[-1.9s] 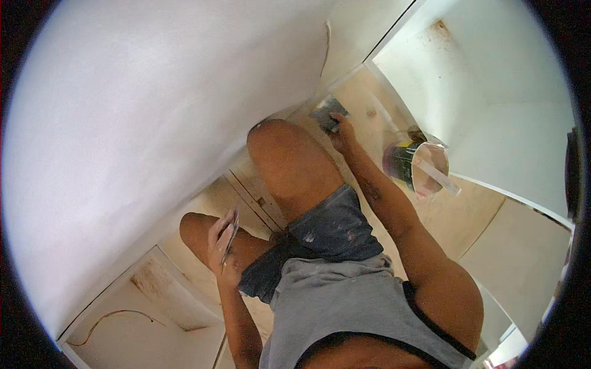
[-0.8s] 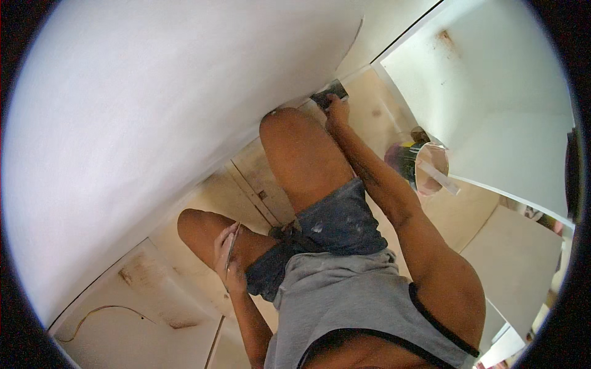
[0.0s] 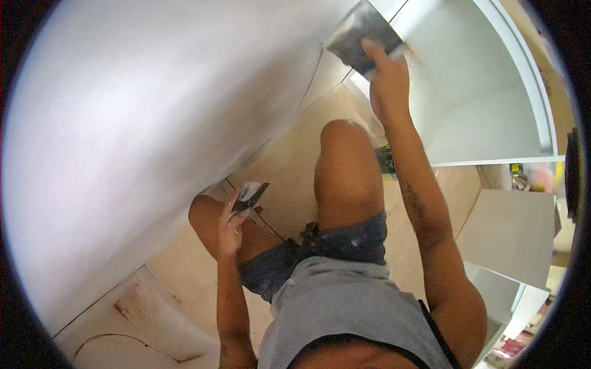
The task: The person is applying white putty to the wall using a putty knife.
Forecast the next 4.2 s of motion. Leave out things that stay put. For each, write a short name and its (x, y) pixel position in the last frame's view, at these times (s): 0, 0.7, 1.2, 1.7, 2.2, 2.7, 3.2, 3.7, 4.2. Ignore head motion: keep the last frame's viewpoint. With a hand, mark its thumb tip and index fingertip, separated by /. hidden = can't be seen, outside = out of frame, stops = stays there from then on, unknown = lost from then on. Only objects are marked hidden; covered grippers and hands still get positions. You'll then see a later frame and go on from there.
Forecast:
metal putty scraper: (364, 38) (302, 121) (314, 84) (329, 47) (321, 149) (327, 150) (294, 125) (306, 103) (314, 48)
metal putty scraper: (249, 197) (281, 177) (278, 184) (277, 163) (295, 166) (276, 171) (261, 184) (257, 193) (268, 185)
left hand: (241, 213)/(238, 194) (276, 185)/(284, 173) (272, 193)/(278, 180) (255, 162)/(270, 154) (271, 160)/(280, 151) (264, 194)/(285, 178) (249, 198)/(267, 182) (248, 207)/(262, 190) (257, 196)/(272, 184)
right hand: (365, 46)/(364, 37) (303, 120)/(303, 120) (313, 82)/(310, 80) (349, 39)/(350, 25) (319, 158)/(309, 139) (332, 150)/(321, 144) (295, 126)/(293, 125) (306, 100)/(305, 100) (303, 42)/(306, 33)

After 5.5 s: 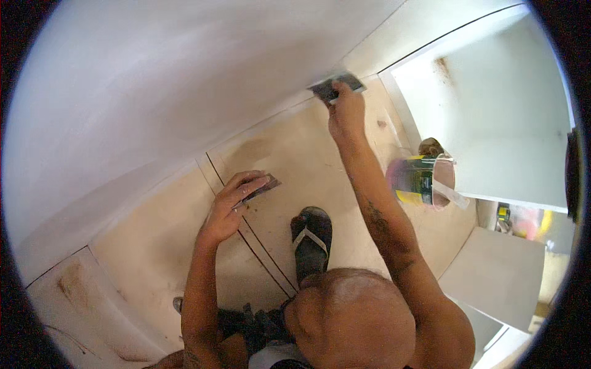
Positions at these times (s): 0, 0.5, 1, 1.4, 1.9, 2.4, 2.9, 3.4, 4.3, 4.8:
metal putty scraper: (335, 87) outside (335, 183) (345, 168) (321, 126) (297, 119) (343, 80) (425, 8) (344, 175) (295, 123)
metal putty scraper: (260, 186) (279, 163) (292, 158) (330, 148) (276, 188) (260, 197) (270, 197) (257, 172) (303, 162) (259, 195)
left hand: (246, 205)/(265, 179) (265, 178)/(278, 160) (264, 146)/(292, 137) (317, 183)/(344, 165) (254, 214)/(290, 196) (240, 221)/(270, 197) (245, 215)/(278, 196) (243, 187)/(258, 158) (273, 189)/(312, 176) (235, 219)/(268, 197)
right hand: (335, 83)/(333, 79) outside (320, 203)/(308, 168) (357, 167)/(343, 153) (326, 126)/(322, 122) (298, 123)/(296, 121) (344, 76)/(343, 73) (410, 8)/(407, 1) (356, 171)/(334, 159) (299, 123)/(295, 121)

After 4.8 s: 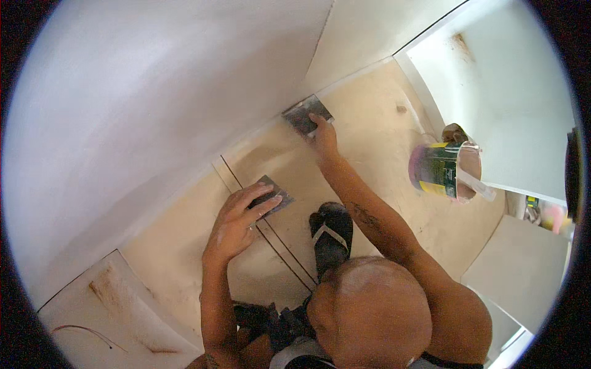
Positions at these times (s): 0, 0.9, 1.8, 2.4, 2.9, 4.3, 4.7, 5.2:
metal putty scraper: (307, 115) (322, 110) (400, 16) (368, 89) (310, 107) (370, 148) (387, 157) (326, 34)
metal putty scraper: (269, 196) (266, 198) (291, 191) (298, 181) (284, 208) (309, 195) (306, 161) (304, 184)
left hand: (247, 221)/(277, 199) (246, 221)/(273, 198) (269, 208)/(298, 190) (279, 194)/(288, 171) (271, 222)/(269, 201) (266, 186)/(290, 149) (283, 197)/(333, 183) (268, 209)/(320, 194)
right hand: (311, 116)/(307, 112) (324, 110)/(326, 106) (395, 3)/outside (379, 84)/(376, 73) (309, 108)/(309, 104) (357, 157)/(359, 122) (412, 154)/(380, 139) (346, 57)/outside

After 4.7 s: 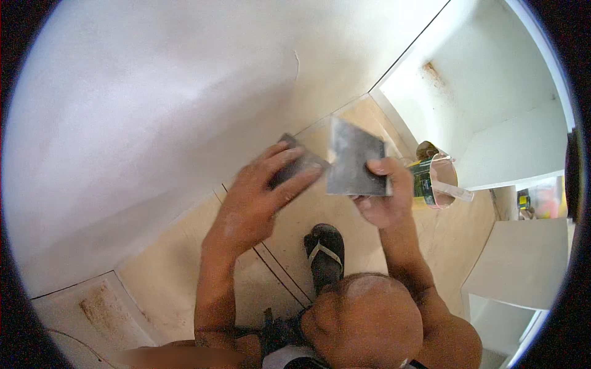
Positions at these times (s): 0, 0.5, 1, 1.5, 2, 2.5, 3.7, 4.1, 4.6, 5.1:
metal putty scraper: (356, 161) (306, 78) (304, 84) (304, 176) (312, 84) (298, 161) (341, 161) (326, 174) (312, 203) (302, 190)
metal putty scraper: (296, 166) (296, 191) (272, 186) (279, 200) (290, 207) (294, 199) (291, 192) (269, 195) (258, 179) (261, 181)
left hand: (281, 197)/(317, 178) (268, 215)/(309, 197) (261, 211)/(277, 179) (245, 184)/(266, 174) (265, 193)/(279, 184) (269, 181)/(277, 174) (262, 174)/(271, 170) (251, 185)/(278, 185) (233, 174)/(239, 168) (261, 198)/(252, 168)
right hand: (374, 155)/(350, 149) (321, 93)/(304, 55) (313, 98)/(295, 73) (298, 185)/(281, 162) (318, 99)/(302, 79) (305, 180)/(298, 165) (343, 167)/(335, 166) (311, 197)/(303, 183) (317, 210)/(313, 192) (303, 192)/(300, 192)

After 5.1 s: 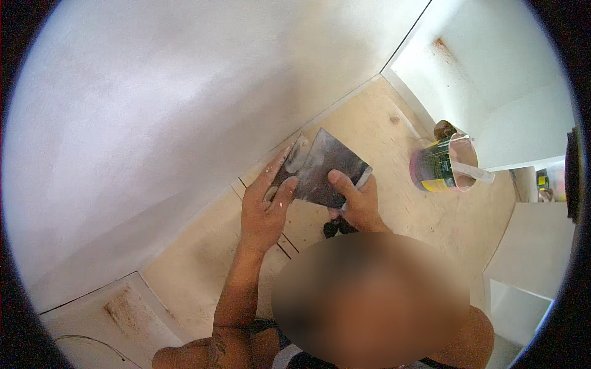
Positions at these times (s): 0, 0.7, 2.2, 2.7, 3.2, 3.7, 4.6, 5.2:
metal putty scraper: (332, 170) (352, 199) (444, 226) (459, 152) (445, 155) (516, 201) (521, 133) (509, 146)
metal putty scraper: (291, 163) (314, 190) (349, 192) (320, 193) (358, 173) (398, 141) (344, 142) (421, 203)
green and yellow putty can: (443, 164) (443, 164) (443, 164) (432, 168) (445, 190) (478, 165) stops
flat stirring stick: (473, 173) (473, 173) (473, 173) (455, 176) (458, 192) (480, 178) (485, 160) (484, 171)
left hand: (292, 181)/(281, 152) (289, 172)/(302, 170) (343, 177)/(339, 177) (318, 178)/(313, 173) (350, 158)/(357, 157) (380, 124)/(384, 123) (335, 132)/(333, 132) (418, 187)/(416, 192)
right hand: (333, 172)/(330, 172) (348, 210)/(340, 192) (450, 229)/(445, 232) (450, 169)/(443, 161) (442, 178)/(430, 163) (513, 205)/(510, 195) (521, 142)/(510, 146) (514, 150)/(500, 160)

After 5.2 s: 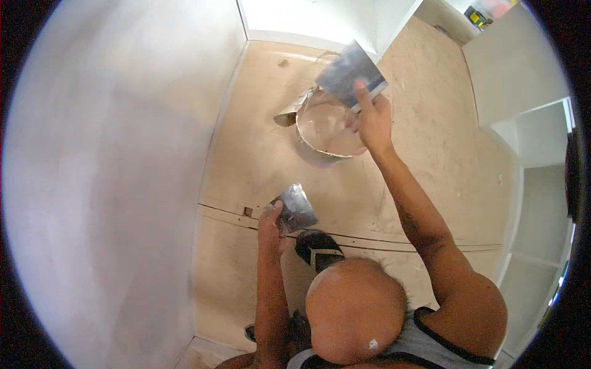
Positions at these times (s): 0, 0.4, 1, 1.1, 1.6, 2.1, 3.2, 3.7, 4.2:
metal putty scraper: (352, 76) (368, 61) (326, 133) (316, 131) (345, 141) (388, 134) (324, 167) (265, 183) (254, 210)
metal putty scraper: (294, 209) (284, 203) (257, 199) (255, 199) (252, 197) (291, 170) (263, 193) (170, 228) (160, 241)
flat stirring stick: (349, 123) (343, 115) (365, 121) stops
left hand: (277, 202)/(284, 201) (269, 193)/(276, 192) (239, 194)/(245, 188) (237, 194)/(243, 188) (235, 198)/(244, 188) (271, 162)/(285, 159) (228, 190)/(247, 177) (152, 233)/(158, 218) (142, 247)/(149, 228)
right hand: (359, 76)/(353, 100) (374, 64)/(362, 87) (337, 136)/(333, 131) (329, 140)/(330, 139) (355, 148)/(355, 141) (389, 150)/(389, 134) (317, 182)/(308, 157) (265, 214)/(256, 181) (215, 191)/(225, 204)

